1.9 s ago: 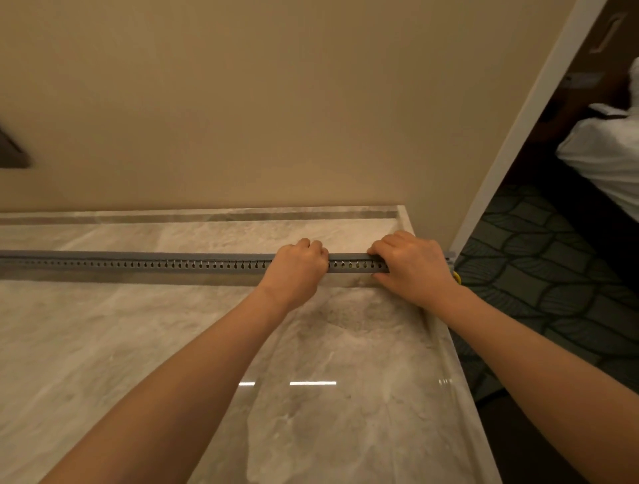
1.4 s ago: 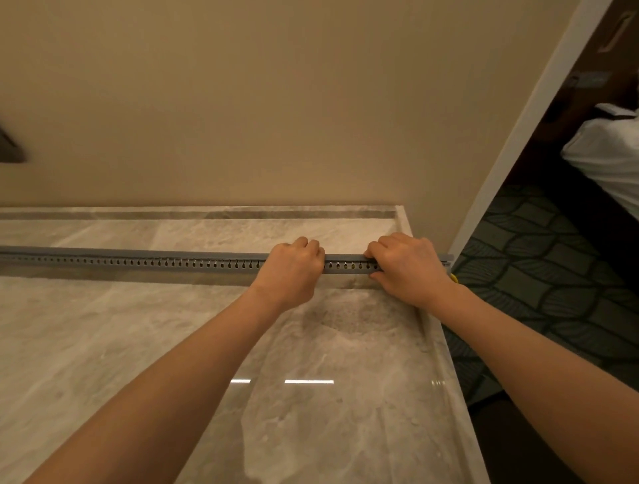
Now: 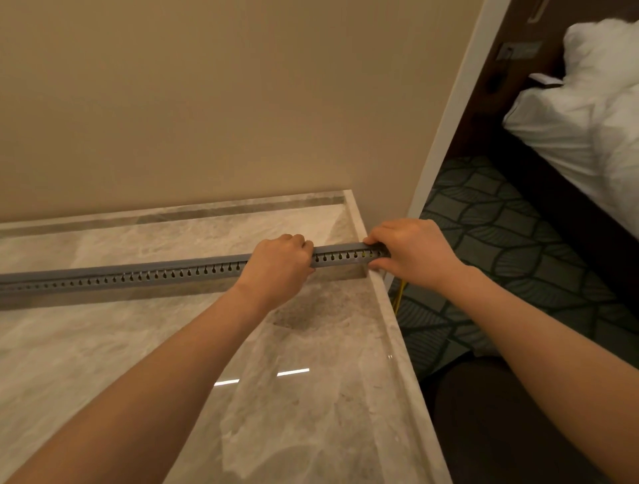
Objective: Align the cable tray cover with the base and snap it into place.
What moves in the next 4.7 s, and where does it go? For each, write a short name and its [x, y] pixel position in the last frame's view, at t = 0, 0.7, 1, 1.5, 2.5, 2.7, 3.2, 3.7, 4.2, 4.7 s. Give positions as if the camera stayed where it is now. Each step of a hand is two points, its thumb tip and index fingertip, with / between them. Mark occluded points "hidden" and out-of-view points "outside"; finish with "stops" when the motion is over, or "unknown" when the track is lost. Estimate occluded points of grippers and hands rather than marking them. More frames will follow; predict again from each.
gray slotted cable tray with cover: [195, 268] [206, 264] [208, 264] [214, 265] [210, 268] [208, 267] [206, 263] [204, 273] [211, 265] [191, 267]
left hand: [318, 257]/[309, 246] [340, 254]/[339, 241] [334, 252]/[338, 246] [339, 254]/[340, 252] [347, 254]/[337, 250] [327, 252]/[318, 252] [320, 256]/[318, 265] [324, 257]/[313, 256] [243, 266]/[259, 248] [175, 273]/[181, 260]
right hand: [367, 260]/[367, 241] [366, 259]/[368, 240] [380, 253]/[398, 241] [389, 257]/[402, 245] [349, 262]/[367, 248] [347, 259]/[372, 246] [340, 259]/[359, 249] [360, 265]/[379, 245] [375, 262]/[389, 254] [309, 277]/[308, 258]

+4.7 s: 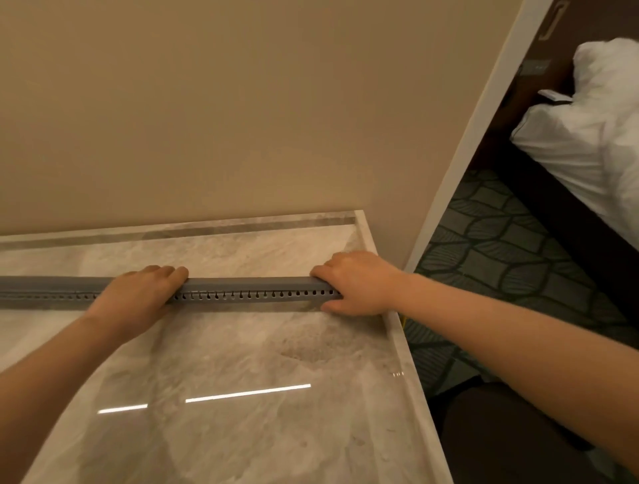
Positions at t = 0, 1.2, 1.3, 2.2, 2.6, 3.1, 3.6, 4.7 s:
gray slotted cable tray with cover: [195, 289] [216, 281] [215, 282] [202, 266] [206, 242] [204, 239] [155, 240] [68, 241]
left hand: [178, 293]/[184, 279] [208, 282]/[215, 267] [216, 283]/[214, 269] [205, 278]/[178, 256] [213, 234]/[177, 227] [209, 229]/[176, 217] [161, 260]/[150, 235] outside
right hand: [317, 303]/[316, 282] [417, 275]/[441, 274] [415, 276]/[439, 277] [305, 260]/[307, 239] [304, 230]/[308, 212] [298, 218]/[290, 206] [228, 236]/[202, 221] outside

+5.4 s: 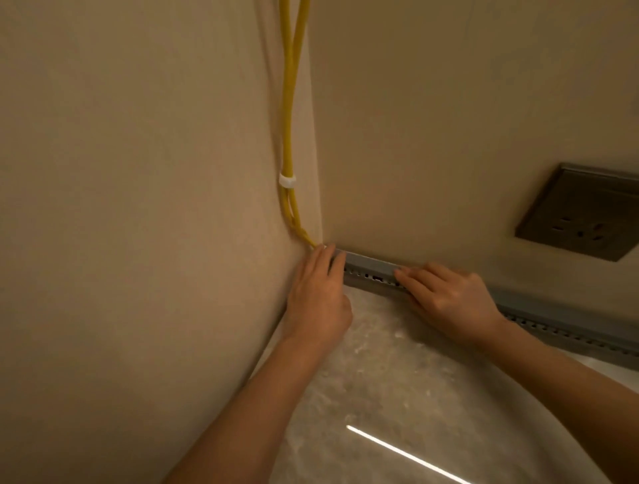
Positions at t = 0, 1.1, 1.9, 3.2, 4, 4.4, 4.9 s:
gray slotted cable tray with cover: [509, 309] [548, 303] [593, 314] stops
left hand: [340, 290]/[341, 245] [388, 298]/[369, 242] [434, 285]/[416, 259] [565, 292]/[588, 313] [567, 291]/[585, 310] [584, 297]/[604, 324] [582, 303]/[598, 309]
right hand: [413, 287]/[401, 273] [445, 267]/[439, 268] [607, 311]/[592, 310] [616, 306]/[598, 329] outside outside outside

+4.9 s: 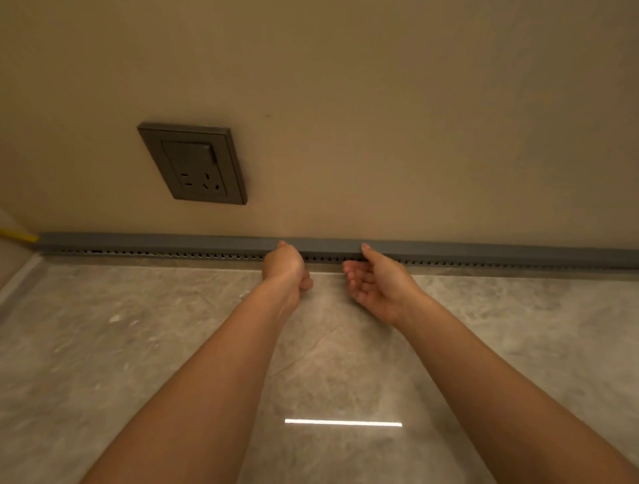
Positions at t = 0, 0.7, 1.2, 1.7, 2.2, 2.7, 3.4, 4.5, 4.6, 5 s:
left hand: [285, 245]/[299, 247] [301, 242]/[320, 268] [359, 239]/[383, 264] [360, 240]/[377, 262] [391, 244]/[407, 274] [450, 248]/[465, 273] [442, 246]/[445, 267] [500, 244]/[531, 267] stops
right hand: [357, 245]/[342, 264] [384, 253]/[381, 255] [381, 249]/[384, 260] [472, 250]/[468, 265] [469, 256]/[470, 258] [477, 252]/[470, 280] [564, 263]/[563, 256] [634, 280]/[624, 257] [633, 278]/[625, 260] outside/[618, 252]

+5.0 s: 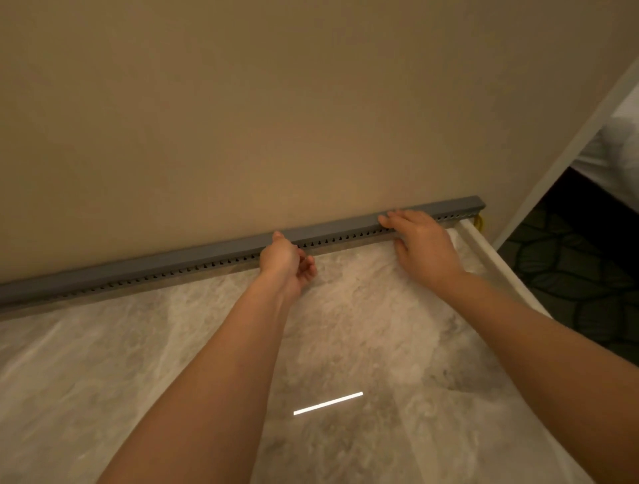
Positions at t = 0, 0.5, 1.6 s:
left hand: [280, 231]/[300, 248] [302, 229]/[332, 250] [369, 214]/[394, 234]
right hand: [405, 235]/[385, 215] [399, 240]/[377, 211] [468, 201]/[471, 202]

